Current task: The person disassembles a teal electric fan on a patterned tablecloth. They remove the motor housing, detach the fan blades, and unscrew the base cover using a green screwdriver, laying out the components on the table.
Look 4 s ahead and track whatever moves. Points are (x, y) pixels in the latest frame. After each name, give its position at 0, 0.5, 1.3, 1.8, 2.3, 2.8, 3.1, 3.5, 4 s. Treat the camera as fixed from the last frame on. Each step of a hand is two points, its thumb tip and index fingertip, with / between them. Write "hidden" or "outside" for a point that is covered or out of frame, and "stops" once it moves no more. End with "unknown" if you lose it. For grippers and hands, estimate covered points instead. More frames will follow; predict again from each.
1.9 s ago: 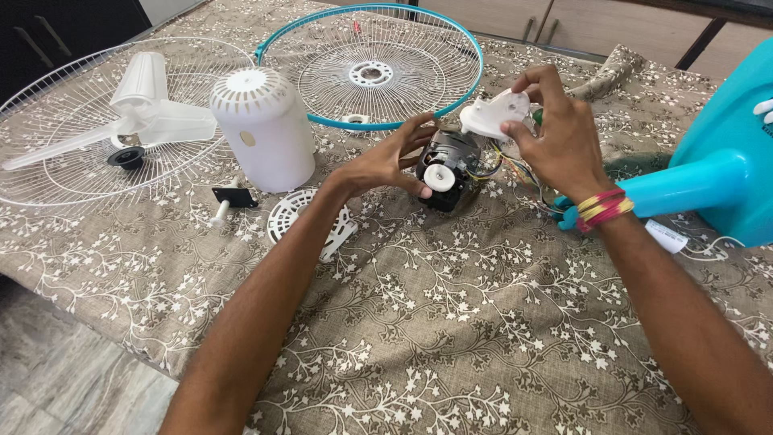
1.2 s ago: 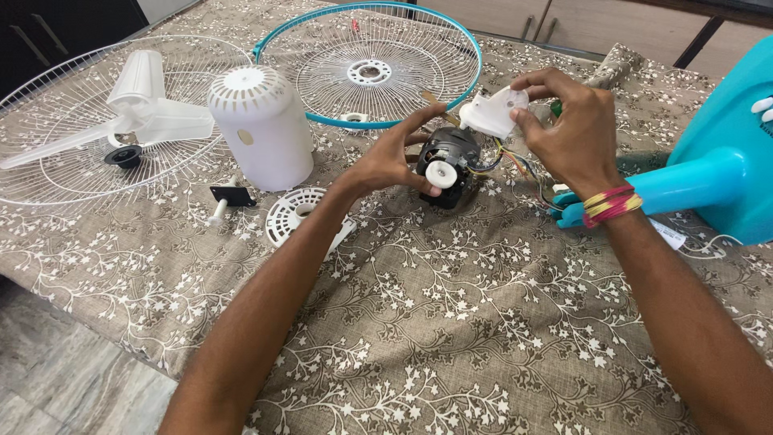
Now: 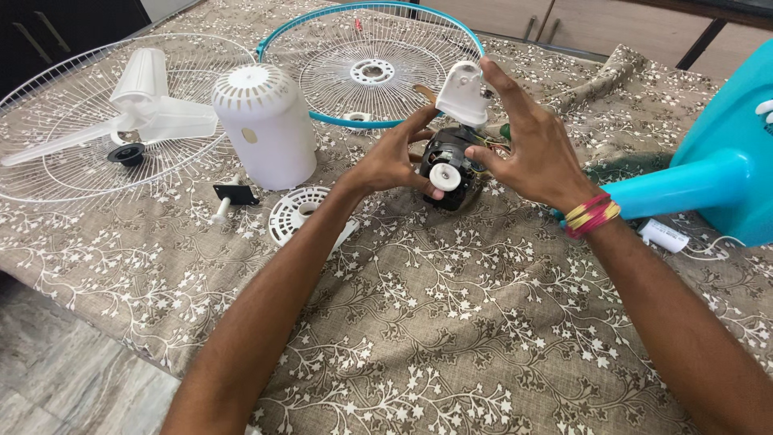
metal fan motor with white bracket: (453, 163) (452, 169) (492, 173) (487, 178) (481, 182) (472, 178) (472, 176) (478, 143) (481, 132)
green screwdriver: (506, 132) (516, 126) (582, 118) (560, 138) (555, 159) (557, 168) (558, 173) (559, 181) hidden
left hand: (437, 198)/(434, 105) (437, 207)/(450, 100) (497, 210)/(509, 125) (488, 217)/(507, 137) (480, 223)/(497, 146) (455, 220)/(484, 134) (453, 223)/(478, 134) (439, 172)/(499, 138) (465, 146)/(503, 152)
right hand: (466, 159)/(488, 59) (464, 158)/(478, 90) (553, 132)/(571, 121) (533, 149)/(522, 141) (534, 177)/(514, 157) (528, 176)/(520, 162) (529, 167)/(524, 154) (523, 174)/(511, 162) (535, 125)/(529, 132)

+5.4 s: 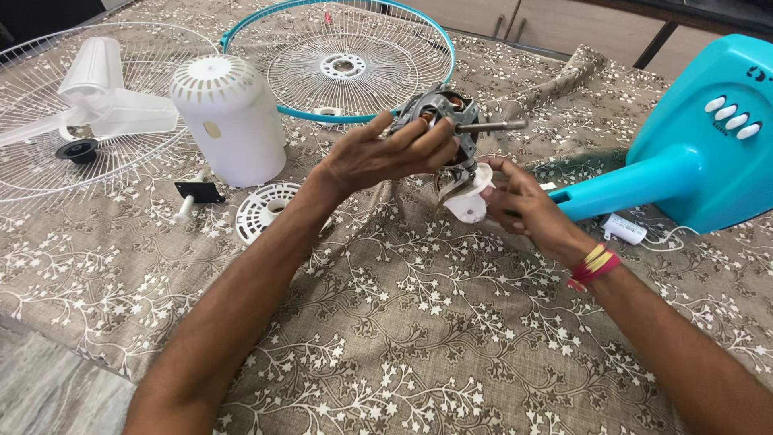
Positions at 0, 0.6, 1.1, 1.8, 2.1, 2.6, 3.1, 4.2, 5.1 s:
metal fan motor with white bracket: (437, 128) (460, 155) (473, 177) (473, 177) (479, 185) (493, 169) (484, 172) (476, 187) (497, 206)
green screwdriver: (512, 214) (516, 229) (501, 248) (500, 250) hidden hidden hidden hidden hidden
left hand: (432, 143)/(446, 139) (444, 162)/(465, 171) (460, 173)/(475, 191) (462, 183)/(483, 182) (468, 178)/(487, 190) (484, 175)/(504, 168) (471, 164)/(501, 159) (447, 158)/(494, 180) (492, 175)/(484, 176)
right hand: (478, 191)/(484, 162) (478, 240)/(489, 186) (478, 267)/(468, 214) (466, 263)/(470, 218) (461, 281)/(467, 227) (491, 242)/(522, 207) (492, 240)/(532, 206) (481, 262)/(493, 229) (480, 270)/(495, 251)

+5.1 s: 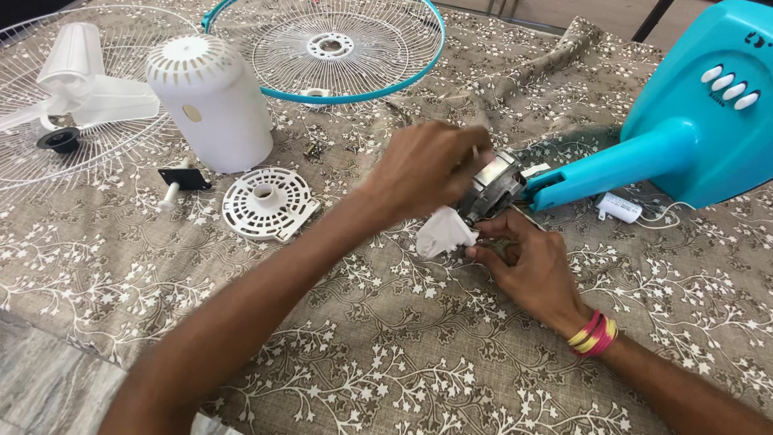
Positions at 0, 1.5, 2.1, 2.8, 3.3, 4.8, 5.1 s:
green screwdriver: hidden (537, 233) (511, 223) (511, 224) (509, 229) (520, 245) (502, 292)
left hand: (485, 155)/(477, 157) (443, 234)/(445, 213) (445, 216)/(429, 166) (431, 224)/(435, 171) (429, 233)/(437, 185) (445, 226)/(422, 174) (446, 222)/(424, 156)
right hand: (474, 252)/(489, 233) (568, 236)/(546, 227) (535, 236)/(534, 213) (534, 232)/(532, 213) (530, 238)/(530, 220) (543, 236)/(541, 235) (493, 303)/(512, 263)

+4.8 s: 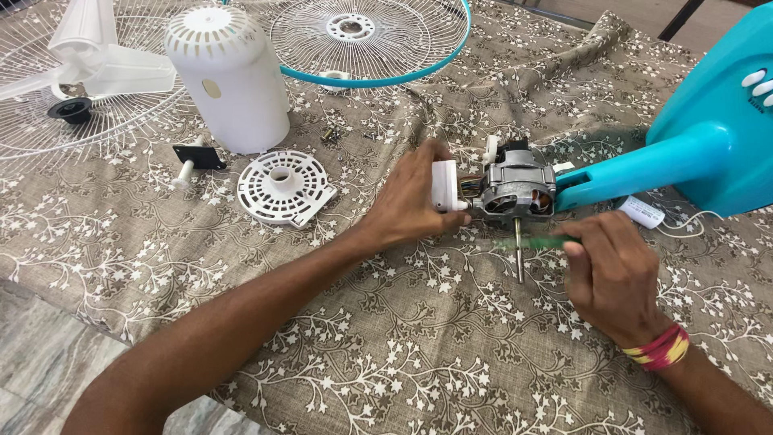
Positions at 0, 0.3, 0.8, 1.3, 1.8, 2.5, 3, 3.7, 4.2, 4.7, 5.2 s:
metal fan motor with white bracket: (517, 185) (519, 186) (519, 203) (514, 236) (514, 239) (503, 267) (499, 289) stops
green screwdriver: (541, 243) (519, 290) (575, 214) (612, 96) (613, 102) (661, 156) (644, 135) (551, 186) (509, 241) (506, 239) (500, 240)
left hand: (463, 220)/(441, 165) (463, 216)/(443, 147) (457, 202)/(464, 135) (453, 202)/(470, 145) (472, 178)/(459, 170) (456, 197)/(441, 214) (450, 226)/(456, 208) (452, 213)/(452, 209) (442, 200)/(446, 203) (436, 199)/(446, 204) (433, 200)/(444, 206)
right hand: (567, 235)/(563, 234) (510, 300)/(532, 260) (528, 188)/(570, 188) (549, 134)/(586, 145) (552, 138)/(585, 151) (555, 182)/(595, 212) (549, 188)/(597, 193) (558, 179)/(554, 211) (523, 242)/(523, 236) (519, 240)/(526, 236) (514, 236)/(521, 239)

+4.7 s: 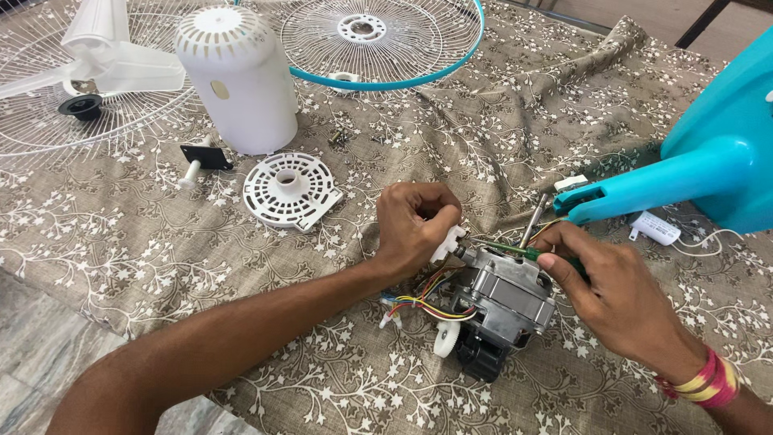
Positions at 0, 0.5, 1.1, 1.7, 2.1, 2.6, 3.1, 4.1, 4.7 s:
metal fan motor with white bracket: (507, 302) (508, 303) (507, 306) (510, 304) (515, 297) (515, 295) (520, 272) (424, 121) (434, 137)
green screwdriver: (519, 251) (512, 252) (516, 255) (553, 232) (561, 214) (566, 212) (591, 184) outside (503, 39)
left hand: (447, 207)/(458, 212) (445, 207)/(456, 214) (447, 212)/(455, 216) (455, 211)/(461, 215) (438, 184)/(456, 197) (421, 239)/(445, 215) (446, 244)/(455, 210) (382, 101)/(367, 79) (382, 123)/(357, 75)
right hand: (533, 253)/(539, 249) (528, 249)/(535, 252) (530, 242)/(558, 276) (555, 218)/(573, 259) (529, 240)/(553, 232) (534, 238)/(557, 231) (546, 207)/(572, 207) (449, 36)/(468, 42) (465, 71)/(490, 63)

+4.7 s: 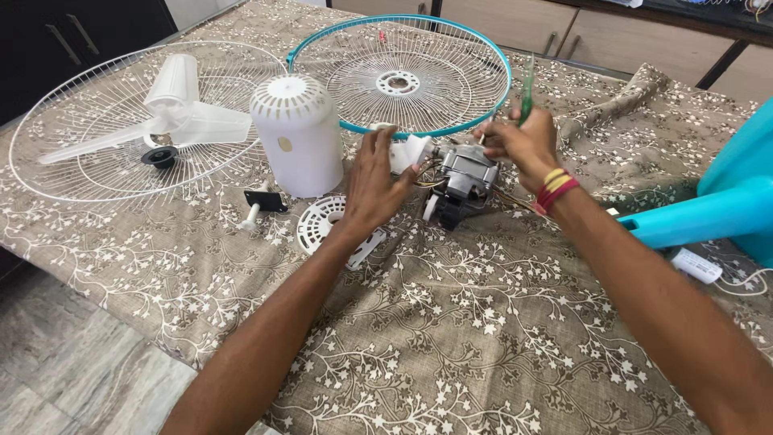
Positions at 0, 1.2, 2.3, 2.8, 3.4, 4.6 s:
green screwdriver: (527, 97) (564, 168) (690, 252) (636, 302) stops
teal fan base with neck: (739, 203) (739, 203) outside outside outside outside
left hand: (417, 170)/(394, 129) (450, 200)/(421, 174) (628, 278)/(608, 218) (583, 232)/(597, 196) (591, 211)/(626, 197) (575, 198)/(575, 174)
right hand: (492, 123)/(514, 116) (559, 173)/(545, 187) (676, 253)/(688, 250) (627, 313)/(629, 292) (671, 251)/(694, 195) (647, 220)/(637, 179)

